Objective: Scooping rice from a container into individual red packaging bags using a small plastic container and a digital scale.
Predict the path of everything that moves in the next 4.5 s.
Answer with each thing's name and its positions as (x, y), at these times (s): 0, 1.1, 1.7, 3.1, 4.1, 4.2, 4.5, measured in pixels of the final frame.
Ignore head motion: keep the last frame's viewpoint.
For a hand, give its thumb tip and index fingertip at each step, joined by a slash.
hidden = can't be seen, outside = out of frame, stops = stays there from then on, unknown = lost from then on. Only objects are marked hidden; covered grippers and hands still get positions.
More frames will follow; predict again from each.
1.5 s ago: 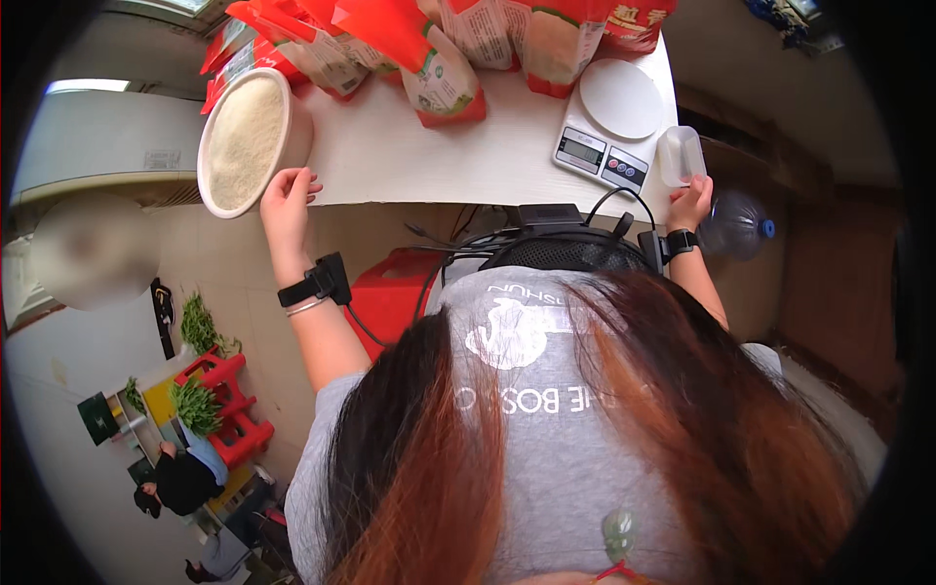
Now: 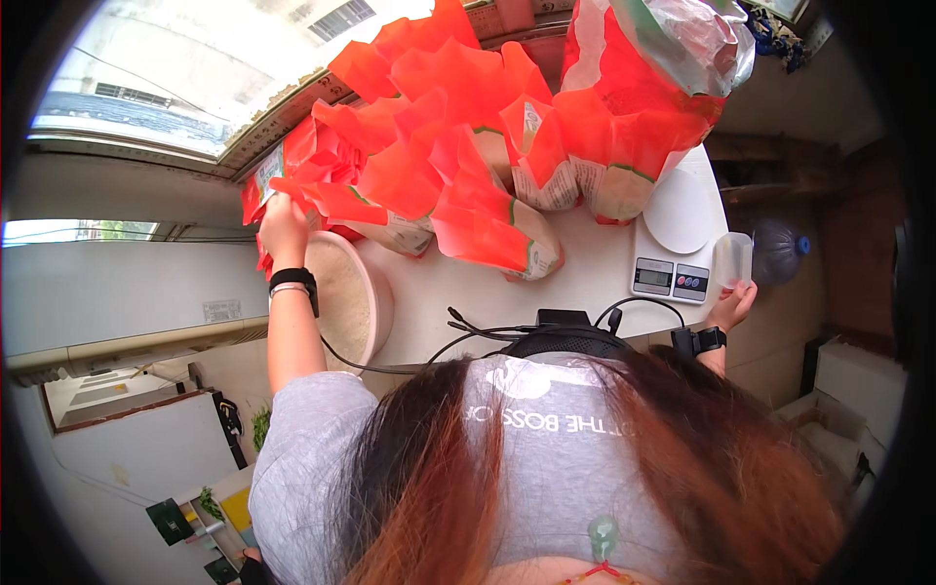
small clear plastic container: (731, 260) (721, 239) (718, 233) (683, 313) (625, 342) (625, 344) (642, 339)
red rice packaging bag: (275, 175) (397, 323) (430, 319) (570, 326) (567, 335) (566, 337) (618, 392)
left hand: (291, 201)/(288, 199) (322, 342)/(296, 342) (384, 327)/(366, 295) (566, 361)/(582, 346) (593, 397)/(602, 398) (594, 397)/(604, 399) (589, 392)/(604, 387)
right hand: (739, 281)/(738, 276) (729, 256)/(730, 254) (725, 252)/(725, 247) (737, 322)/(707, 278) (616, 374)/(641, 362) (619, 376)/(641, 368) (635, 371)/(679, 363)

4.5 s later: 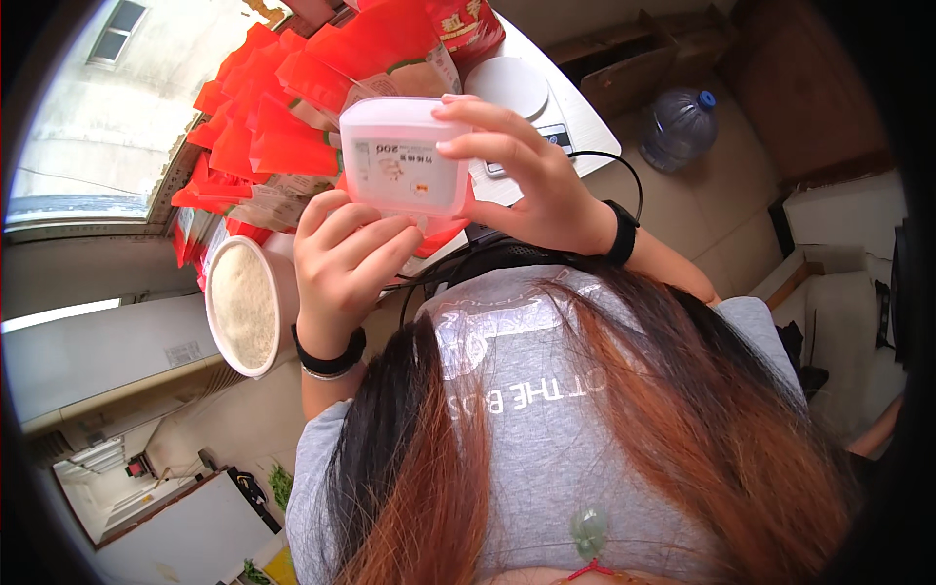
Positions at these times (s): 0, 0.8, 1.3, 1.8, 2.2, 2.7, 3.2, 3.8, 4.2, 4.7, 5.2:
small clear plastic container: (405, 156) (633, 128) (613, 125) (582, 117) (597, 125) (556, 86) (589, 73) outside hidden hidden hidden
red rice packaging bag: (439, 234) (363, 12) outside (476, 25) (493, 30) (539, 115) (538, 104) (488, 123) (489, 124) (477, 117) (486, 124)
left hand: (406, 246)/(409, 229) outside outside (460, 4)/outside (454, 30)/(452, 17) (492, 133)/(492, 108) (491, 126)/(486, 101) (406, 102)/(402, 75) (410, 111)/(417, 88) (417, 127)/(423, 105) (428, 128)/(436, 105)
right hand: (454, 209)/(443, 152) (636, 160)/(670, 143) (618, 159)/(651, 136) (591, 147)/(624, 119) (604, 155)/(637, 131) (564, 101)/(577, 83) (609, 90)/(596, 84) outside outside outside outside

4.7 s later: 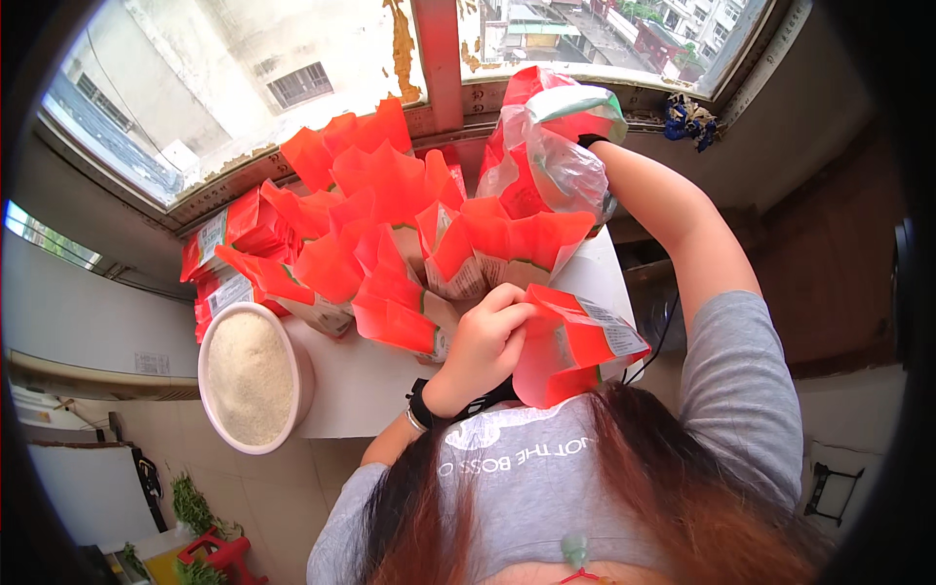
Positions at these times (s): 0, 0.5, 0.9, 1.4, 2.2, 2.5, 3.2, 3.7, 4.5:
small clear plastic container: hidden hidden hidden hidden (611, 98) (631, 109) (700, 152) (664, 276) (680, 244)
red rice packaging bag: (573, 344) (577, 351) (585, 356) (593, 369) (596, 371) (589, 367) (629, 286) (619, 314) (657, 312)
left hand: (520, 325)/(535, 311) (528, 330)/(544, 316) (534, 333)/(553, 320) (546, 334)/(569, 317) (550, 329)/(573, 313) (538, 316)/(560, 301) (629, 243)/(623, 216) (623, 274)/(617, 237) (658, 264)/(661, 221)
right hand: (524, 146)/(526, 139) (530, 153)/(534, 138) (557, 125)/(558, 123) (561, 133)/(567, 136) (616, 72)/(606, 76) (662, 87)/(650, 97) (768, 148)/(716, 147) (687, 253)/(671, 250) (665, 246)/(702, 179)

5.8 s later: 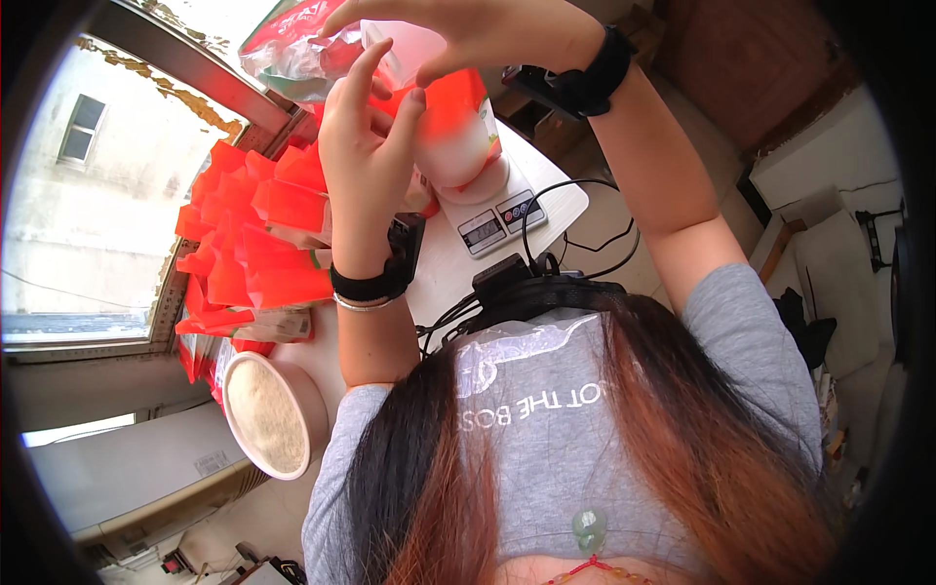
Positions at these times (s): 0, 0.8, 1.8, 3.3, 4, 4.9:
small clear plastic container: (402, 47) (379, 7) hidden hidden (351, 14) (392, 14)
red rice packaging bag: (453, 132) (402, 105) (383, 75) (370, 92) (378, 81) (393, 99)
left hand: (416, 94)/(391, 50) (393, 125)/(356, 68) (415, 165)/(401, 120) (405, 169)/(389, 119) (414, 161)/(402, 110) (398, 148)/(402, 116)
right hand: (408, 80)/(335, 28) (391, 25)/outside (346, 78)/(330, 80) (327, 80)/(330, 75) (344, 10)/(343, 7) outside

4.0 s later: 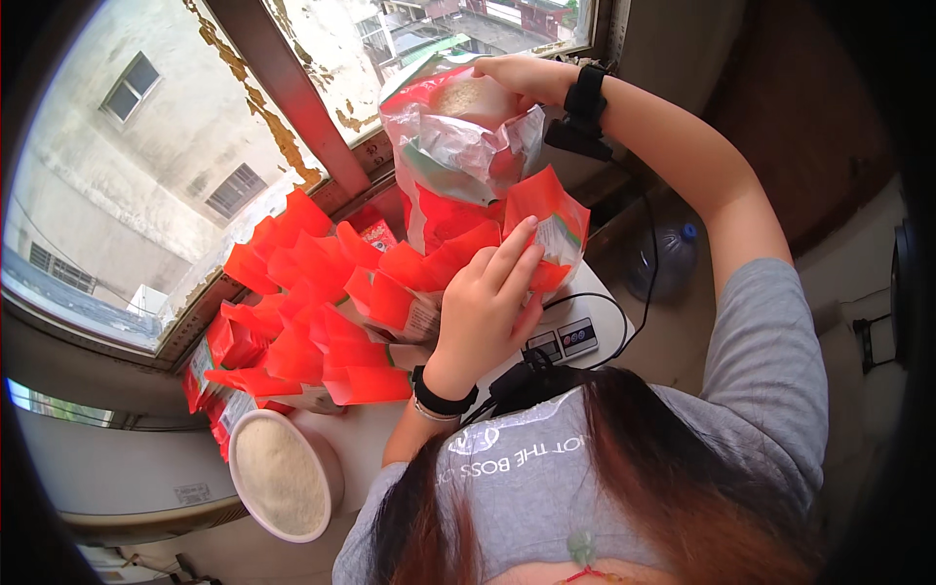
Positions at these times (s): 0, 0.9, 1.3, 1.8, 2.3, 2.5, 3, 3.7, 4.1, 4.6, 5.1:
small clear plastic container: (474, 102) (535, 132) (587, 180) (607, 204) (601, 217) (588, 219) (549, 226) (595, 203) (589, 154) (458, 75) hidden
red rice packaging bag: (547, 230) (546, 248) (565, 261) (589, 280) (581, 271) (579, 266) (566, 251) stops
left hand: (528, 296)/(538, 249) (518, 280)/(534, 253) (536, 279)/(538, 262) (563, 292)/(567, 282) (553, 272)/(555, 261) (553, 270)/(561, 257) (545, 282)/(549, 255) (561, 275)/(564, 251) (566, 291)/(575, 261) (529, 323)/(528, 298) (499, 327)/(493, 305)
right hand: (473, 97)/(464, 89) (571, 78)/(539, 107) (603, 125)/(586, 136) (619, 150)/(602, 155) (595, 184)/(601, 181) (570, 208)/(577, 170) (533, 234)/(519, 175) (596, 221)/(591, 170) (614, 143)/(628, 56) (443, 74)/(447, 41) (449, 166)/(441, 157)

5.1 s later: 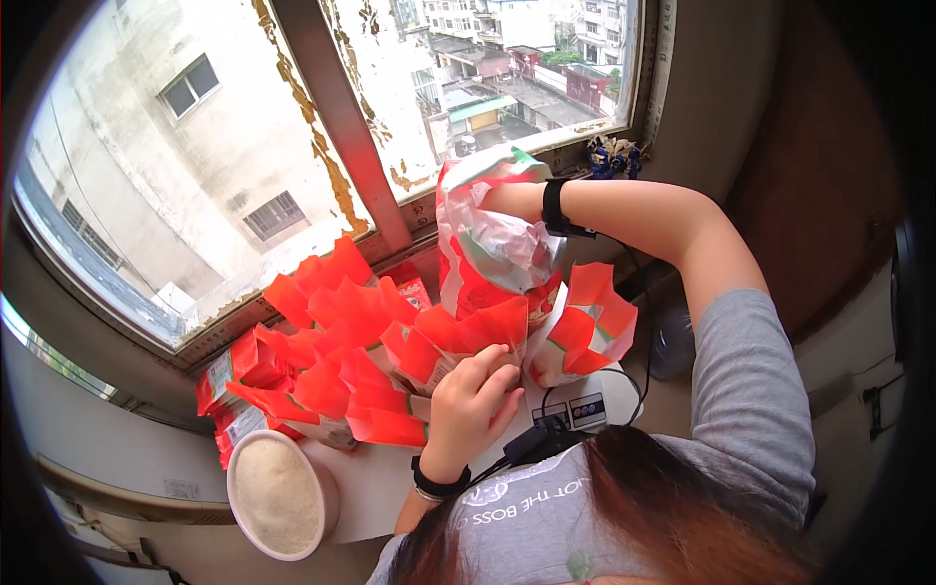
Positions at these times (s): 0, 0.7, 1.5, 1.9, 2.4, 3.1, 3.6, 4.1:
small clear plastic container: hidden hidden hidden (495, 178) (539, 167) (604, 271) (579, 287) (593, 308)
left hand: (511, 391)/(507, 371) (515, 387)/(510, 370) (520, 390)/(519, 375) (525, 397)/(525, 381) (541, 390)/(548, 359) (555, 357)/(557, 336) (554, 364)/(561, 322) (516, 428)/(520, 405)
right hand: (480, 237)/(473, 227) (453, 254)/(449, 245) (488, 213)/(478, 208) (496, 146)/(499, 153) (566, 144)/(560, 152) (613, 233)/(608, 237) (571, 299)/(582, 254) (586, 279)/(599, 247)

